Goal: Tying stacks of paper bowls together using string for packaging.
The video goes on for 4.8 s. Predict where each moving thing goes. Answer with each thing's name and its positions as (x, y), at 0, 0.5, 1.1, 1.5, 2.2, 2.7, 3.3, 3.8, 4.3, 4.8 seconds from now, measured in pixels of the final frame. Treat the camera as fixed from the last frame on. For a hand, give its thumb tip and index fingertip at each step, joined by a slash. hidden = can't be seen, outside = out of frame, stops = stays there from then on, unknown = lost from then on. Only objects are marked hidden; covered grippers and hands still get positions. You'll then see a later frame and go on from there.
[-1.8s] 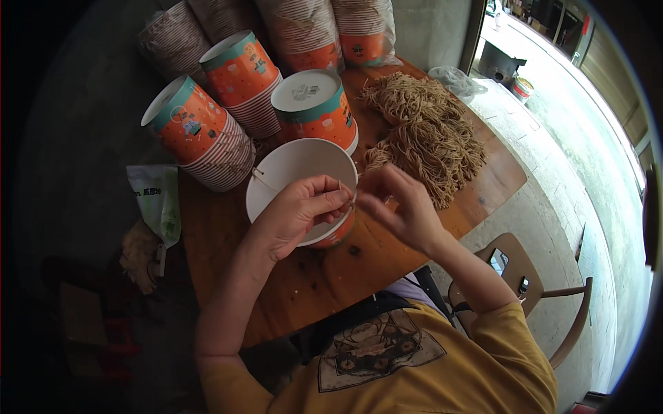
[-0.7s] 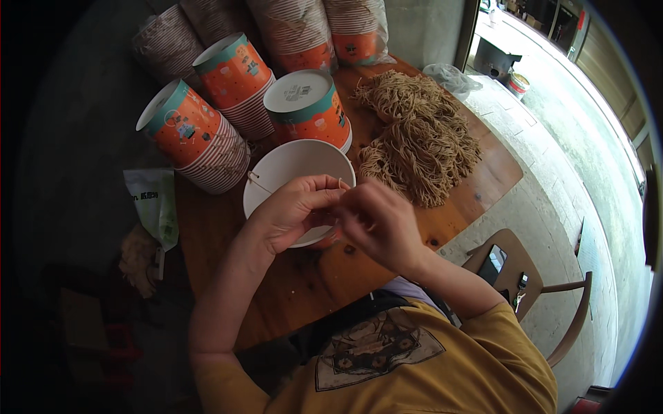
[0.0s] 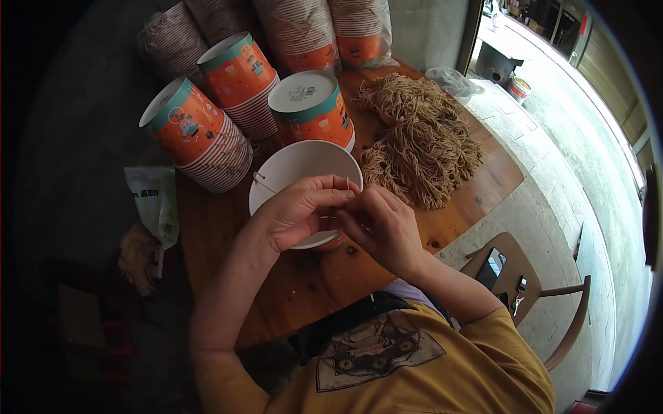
orange paper bowl with teal base: (306, 194) (306, 194) (311, 192) (311, 197) (312, 196) (312, 198) (314, 197) (314, 196) (319, 193) (322, 193)
piece of twine: (270, 189) (272, 192) (282, 186) (285, 193) (286, 194) (286, 200) (288, 197) (288, 197) (293, 193) (295, 190)
left hand: (347, 189)/(354, 189) (351, 203)/(352, 187) (352, 212)/(352, 180) (359, 219)/(355, 187) (350, 212)/(349, 203) (354, 207)/(351, 205) (356, 209)/(354, 204) (355, 206)/(355, 199) (366, 199)/(362, 179) (367, 192)/(356, 175)
right hand: (346, 215)/(356, 207) (361, 199)/(353, 186) (366, 209)/(364, 195) (367, 210)/(365, 203) (366, 212)/(371, 203) (369, 211)/(372, 202) (368, 211)/(372, 202) (370, 209)/(374, 200) (382, 201)/(386, 193) (390, 208)/(384, 200)

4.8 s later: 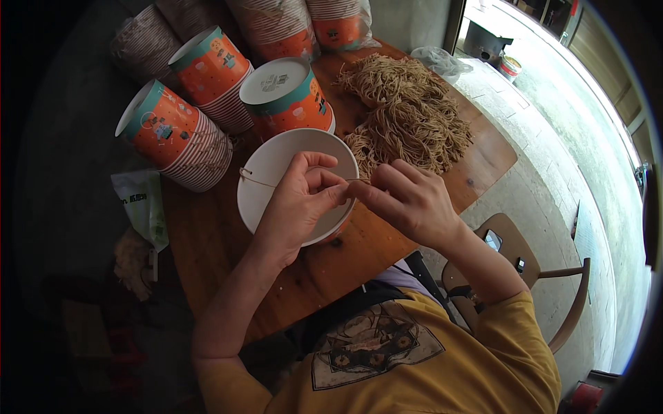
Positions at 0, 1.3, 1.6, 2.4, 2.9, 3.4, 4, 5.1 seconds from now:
orange paper bowl with teal base: (298, 186) (300, 185) (304, 184) (305, 185) (296, 212) (139, 126) (140, 110) (156, 122)
short stack of orange paper bowls: (298, 119) (298, 119) (298, 119) (298, 119) (298, 119) (298, 119) (298, 119) (285, 122)
piece of twine: (269, 185) (283, 189) (283, 185) (289, 182) (296, 190) hidden hidden hidden
left hand: (346, 182)/(335, 164) (353, 195)/(351, 176) (355, 194)/(347, 181) (358, 229)/(348, 206) (305, 230)/(308, 205) (79, 115)/(94, 104) (127, 113)/(94, 106) (245, 124)/(254, 112)
right hand: (372, 198)/(364, 189) (365, 184)/(365, 182) (369, 184)/(366, 183) (369, 199)/(362, 190) (345, 199)/(343, 183) (158, 105)/(161, 66) (173, 74)/(190, 53) (258, 75)/(261, 56)

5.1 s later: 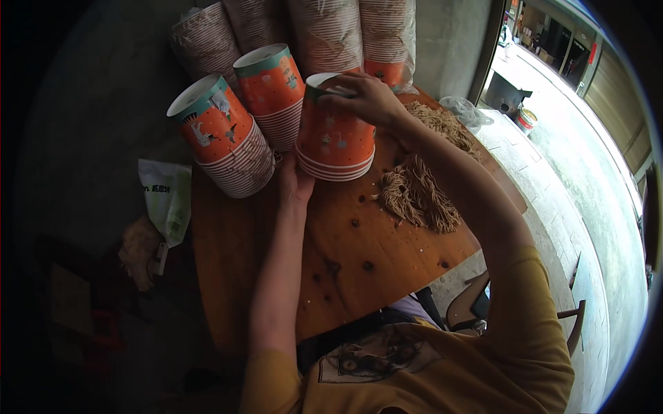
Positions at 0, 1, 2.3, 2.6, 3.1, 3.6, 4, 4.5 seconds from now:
orange paper bowl with teal base: (337, 119) (390, 125) (322, 203) (329, 193) stops
short stack of orange paper bowls: (335, 150) (352, 131) stops
piece of twine: hidden hidden (397, 214) (397, 208) (384, 239) (368, 262) (360, 228) (375, 230)
left hand: (295, 144)/(303, 134) (324, 123)/(331, 112) (329, 231)/(338, 188) (354, 231)/(370, 196) (372, 257)/(367, 256) (364, 269)/(356, 268) (339, 232)/(342, 220) (334, 223)/(341, 203)
right hand: (326, 103)/(327, 86) (448, 144)/(443, 114) (403, 176)/(392, 185) (408, 178)/(398, 187) (414, 207)/(414, 212) (373, 259)/(373, 259) (373, 237)/(371, 234) (366, 225)/(371, 223)

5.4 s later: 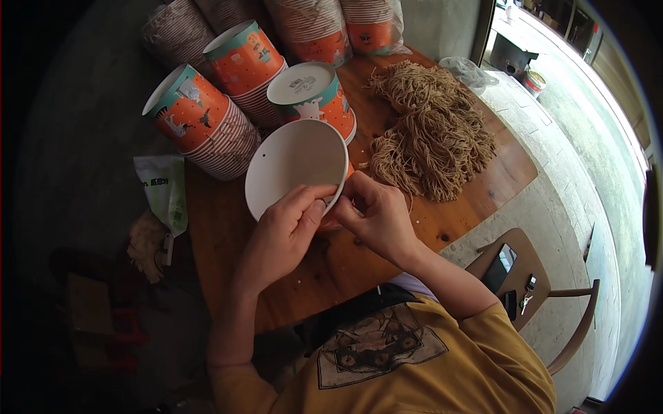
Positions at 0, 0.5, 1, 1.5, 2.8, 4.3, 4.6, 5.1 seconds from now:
piece of twine: (352, 202) (337, 185) (345, 177) (355, 173) (351, 178) (346, 181) stops
left hand: (324, 206)/(333, 188) (327, 179)/(325, 177) (345, 155)/(346, 157) (343, 172)/(349, 175) (342, 171)/(343, 171) (334, 187)/(338, 173) (334, 182)/(335, 174) (335, 184)/(330, 177)
right hand: (339, 201)/(346, 199) (353, 204)/(362, 205) (337, 162)/(348, 160) (351, 143)/(361, 135) (356, 178)/(362, 165) (351, 189)/(357, 183) stops

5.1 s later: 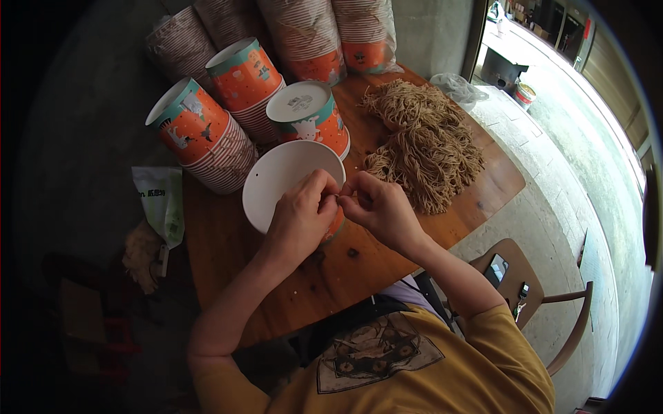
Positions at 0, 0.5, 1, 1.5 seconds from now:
left hand: (332, 198)/(327, 191) (334, 195)/(333, 182) (335, 194)/(334, 174) (337, 193)/(334, 173)

